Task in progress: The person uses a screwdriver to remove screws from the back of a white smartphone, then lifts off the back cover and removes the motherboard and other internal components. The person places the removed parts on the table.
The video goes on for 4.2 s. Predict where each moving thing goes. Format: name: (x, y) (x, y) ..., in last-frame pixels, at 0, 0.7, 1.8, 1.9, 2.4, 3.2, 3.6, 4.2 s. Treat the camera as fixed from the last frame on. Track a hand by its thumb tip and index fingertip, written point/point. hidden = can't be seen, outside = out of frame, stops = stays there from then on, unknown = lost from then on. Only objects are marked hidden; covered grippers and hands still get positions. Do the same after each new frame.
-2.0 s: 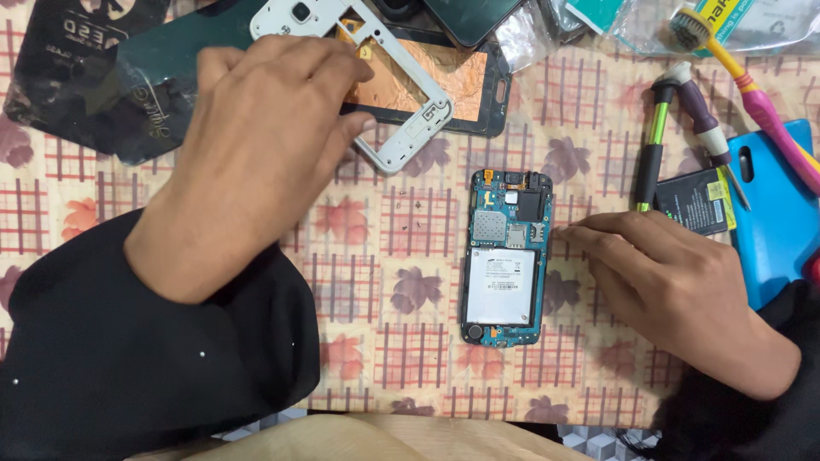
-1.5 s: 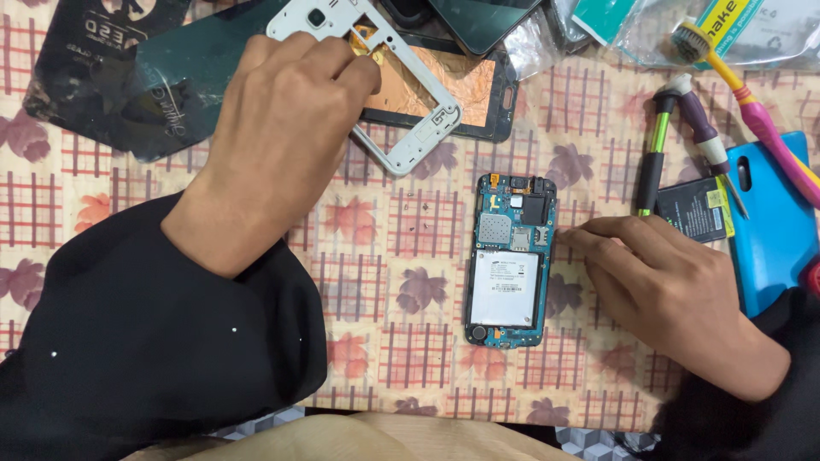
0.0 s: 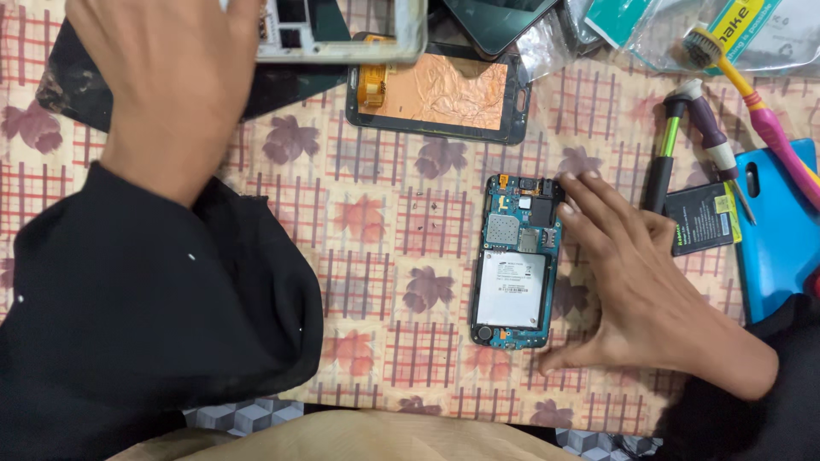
copper-backed phone display panel: (438, 90) (440, 94) (479, 150) (506, 192) (536, 294) stops
phone chassis with blue motherboard: (516, 261) (521, 264) (554, 294) (576, 321) (634, 271) (578, 263) (583, 267) (561, 275)
right hand: (542, 375)/(568, 204) (543, 362)/(581, 201) (556, 349)/(595, 318) (572, 356)/(617, 359) (615, 357)/(735, 249) (633, 273)/(629, 201) (629, 287)/(638, 207) (618, 286)/(621, 222)

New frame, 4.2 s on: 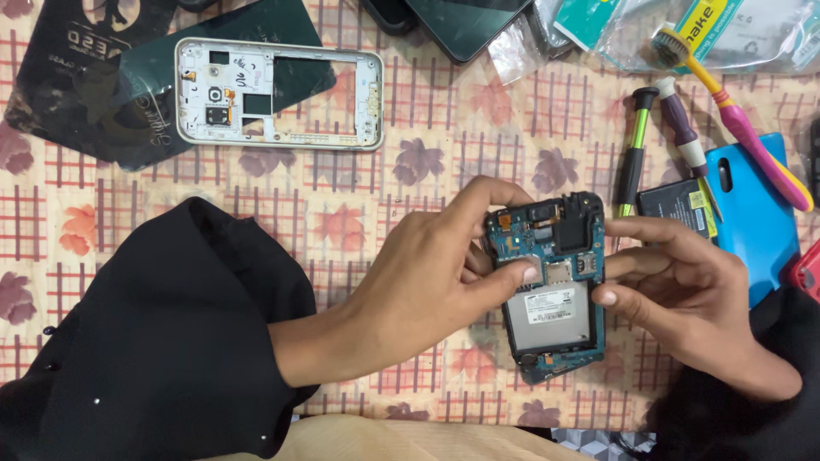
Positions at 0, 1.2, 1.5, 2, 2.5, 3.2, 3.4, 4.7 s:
phone chassis with blue motherboard: (550, 283) (559, 284) (593, 281) (570, 300) (574, 302) (576, 300) (578, 294) (576, 292)
left hand: (526, 270)/(517, 207) (524, 279)/(524, 202) (490, 241)/(501, 201) (518, 252)/(517, 244) (527, 272)/(510, 262) (513, 258)/(490, 251) (519, 253)/(510, 234) (500, 266)/(518, 196)
right hand: (606, 291)/(608, 225) (625, 287)/(624, 228) (643, 271)/(629, 207) (620, 298)/(592, 232) (614, 292)/(597, 238) (615, 291)/(595, 229) (622, 288)/(605, 230) (621, 278)/(603, 232)

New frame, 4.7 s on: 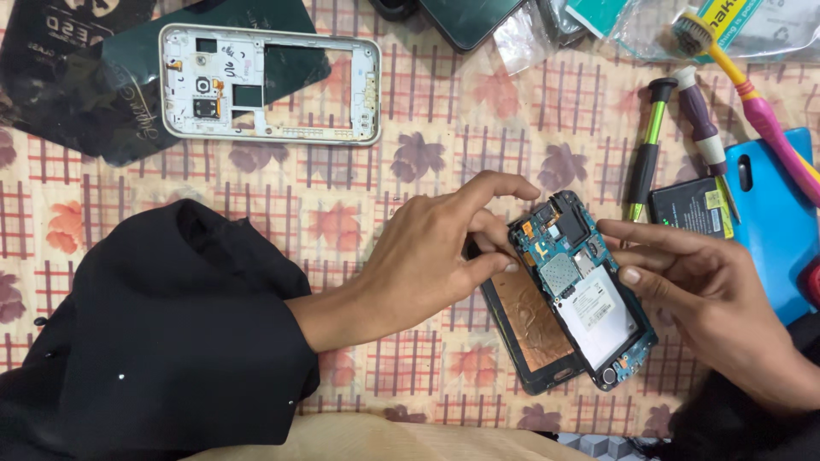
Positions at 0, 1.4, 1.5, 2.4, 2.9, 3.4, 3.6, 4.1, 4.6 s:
phone chassis with blue motherboard: (583, 288) (583, 291) (583, 291) (581, 295) (583, 296) (579, 294) (573, 295) (559, 297) (553, 297)
left hand: (506, 262)/(525, 192) (508, 263)/(532, 188) (510, 264)/(532, 192) (521, 253)/(518, 242) (513, 257)/(519, 249) (517, 259)/(521, 251) (523, 257)/(520, 256) (500, 248)/(516, 231) (491, 252)/(510, 236)
right hand: (627, 274)/(609, 228) (625, 278)/(608, 232) (628, 282)/(611, 234) (620, 283)/(605, 239) (622, 282)/(603, 238) (629, 286)/(610, 229) (621, 273)/(606, 218) (578, 275)/(580, 210) (562, 276)/(585, 219)

